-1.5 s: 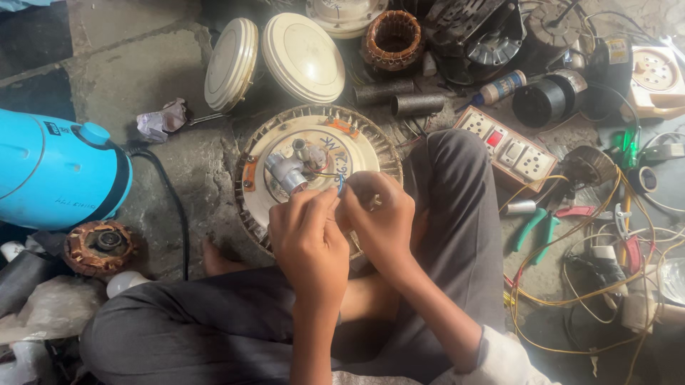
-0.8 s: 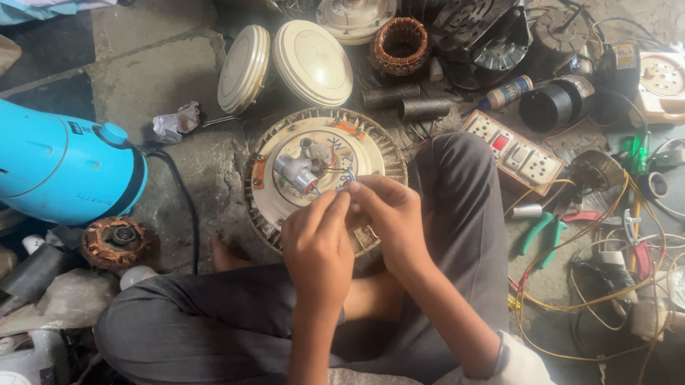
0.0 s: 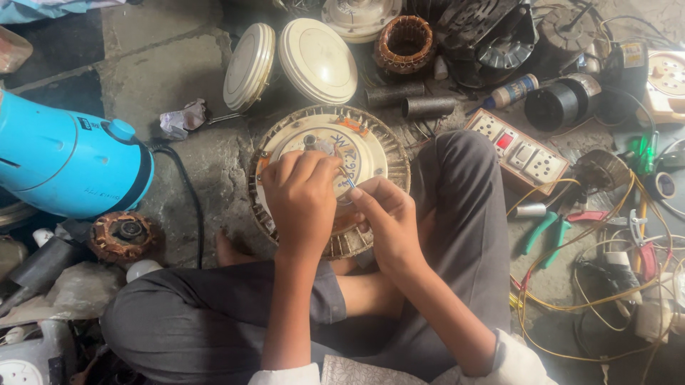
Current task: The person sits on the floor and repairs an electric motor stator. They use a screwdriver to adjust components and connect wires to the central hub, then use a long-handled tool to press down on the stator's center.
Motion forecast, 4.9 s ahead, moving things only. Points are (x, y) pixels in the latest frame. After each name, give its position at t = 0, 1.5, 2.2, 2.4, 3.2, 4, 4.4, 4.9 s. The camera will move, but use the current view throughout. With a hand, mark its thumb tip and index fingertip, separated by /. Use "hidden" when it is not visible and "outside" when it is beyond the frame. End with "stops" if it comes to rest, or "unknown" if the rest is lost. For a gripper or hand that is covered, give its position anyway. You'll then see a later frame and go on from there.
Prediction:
cream ceiling fan motor with vented rim: (330, 182) (326, 185) (319, 176) (323, 173) (331, 169) (330, 180) (317, 174) (316, 177)
silver cylindrical capacitor: hidden (316, 87) (505, 63) (546, 209) (520, 227) stops
yellow-handled screwdriver: (515, 301) (515, 301) (515, 301) (515, 301) (515, 301) (439, 180) (333, 176) (324, 176)
left hand: (337, 168)/(339, 162) (292, 171)/(280, 146) (292, 171)/(284, 139) (302, 167)/(295, 143) (330, 161)/(309, 112) (332, 165)/(322, 112) (331, 158)/(315, 110) (332, 156)/(313, 112)
right hand: (355, 192)/(353, 199) (315, 98)/(309, 91) (521, 73)/(536, 64) (562, 211)/(565, 202) (537, 246)/(541, 227) (473, 214)/(457, 185) (361, 201)/(351, 175) (364, 192)/(353, 175)

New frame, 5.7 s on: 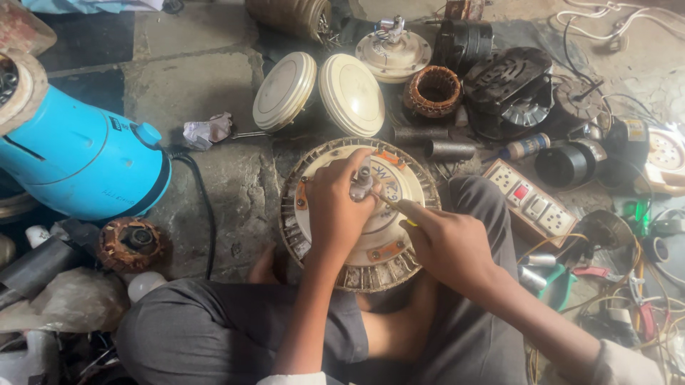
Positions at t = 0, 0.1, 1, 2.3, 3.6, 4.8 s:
yellow-handled screwdriver: (405, 219) (407, 216) (419, 204) (419, 195) (422, 203) (425, 199)
left hand: (377, 191)/(369, 150) (377, 192)/(365, 147) (382, 210)/(366, 151) (387, 205)/(355, 150) (385, 210)/(361, 151) (385, 211)/(362, 150)
right hand: (401, 232)/(395, 210) (407, 234)/(398, 208) (434, 214)/(428, 205) (435, 186)/(426, 205) (427, 206)/(426, 204) (436, 195)/(426, 176)

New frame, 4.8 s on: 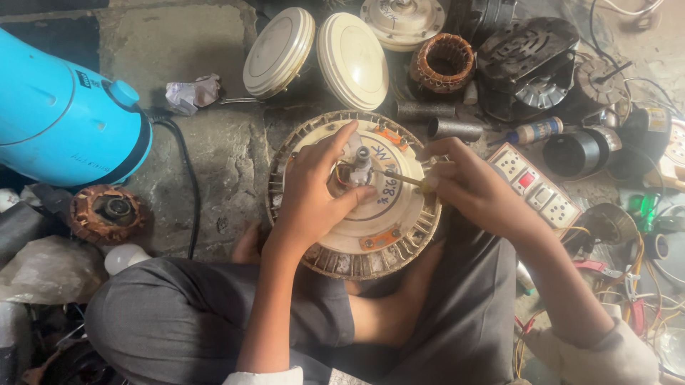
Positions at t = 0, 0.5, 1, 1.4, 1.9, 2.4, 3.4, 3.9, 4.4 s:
cream ceiling fan motor with vented rim: (355, 194) (350, 194) (344, 194) (347, 194) (346, 194) (346, 195) (383, 199) (373, 203) (375, 204)
yellow-handled screwdriver: (418, 184) (422, 159) (405, 155) (400, 149) (404, 151) (412, 146) (520, 294) (511, 292) hidden
left hand: (373, 194)/(352, 123) (377, 190)/(350, 128) (374, 189)/(346, 126) (375, 188)/(347, 126) (375, 191)/(346, 128) (375, 189)/(348, 128) (370, 170)/(373, 144) (371, 166)/(367, 151) (378, 152)/(361, 154)
right hand: (430, 179)/(422, 157) (397, 161)/(397, 160) (377, 164)/(377, 162) (378, 161)/(378, 161) (378, 166)/(378, 165) (378, 177)/(378, 159) (513, 305)/(515, 301) (499, 291)/(507, 279) (467, 254)/(470, 241)

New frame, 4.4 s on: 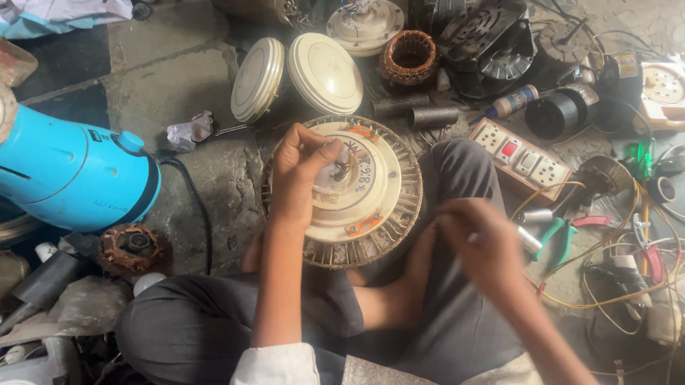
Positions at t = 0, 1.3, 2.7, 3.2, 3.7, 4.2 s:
cream ceiling fan motor with vented rim: (342, 191) (337, 184) (334, 173) (334, 163) (331, 169) (318, 184)
left hand: (336, 145)/(322, 150) (333, 155)/(327, 138) (340, 161)/(332, 142) (344, 164)/(333, 145) (328, 165)/(330, 145) (328, 167)/(326, 145)
right hand: (447, 225)/(447, 212) (345, 169)/(348, 164) (350, 170)/(351, 163) (348, 176)/(346, 165) (352, 174)/(354, 165) (352, 169)/(351, 164)

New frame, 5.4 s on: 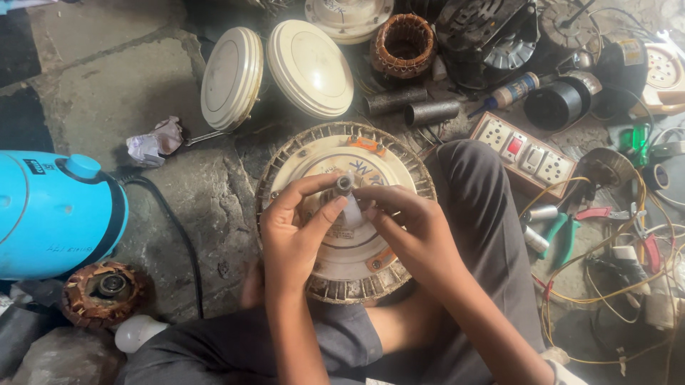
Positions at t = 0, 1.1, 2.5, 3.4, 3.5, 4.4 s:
cream ceiling fan motor with vented rim: (347, 212) (355, 201) (363, 208) stops
left hand: (343, 202)/(335, 176) (339, 195)/(330, 171) (354, 199)/(350, 164) stops
right hand: (370, 215)/(355, 193) (393, 248)/(384, 195) (427, 223)/(414, 198) (422, 222)/(411, 198) stops

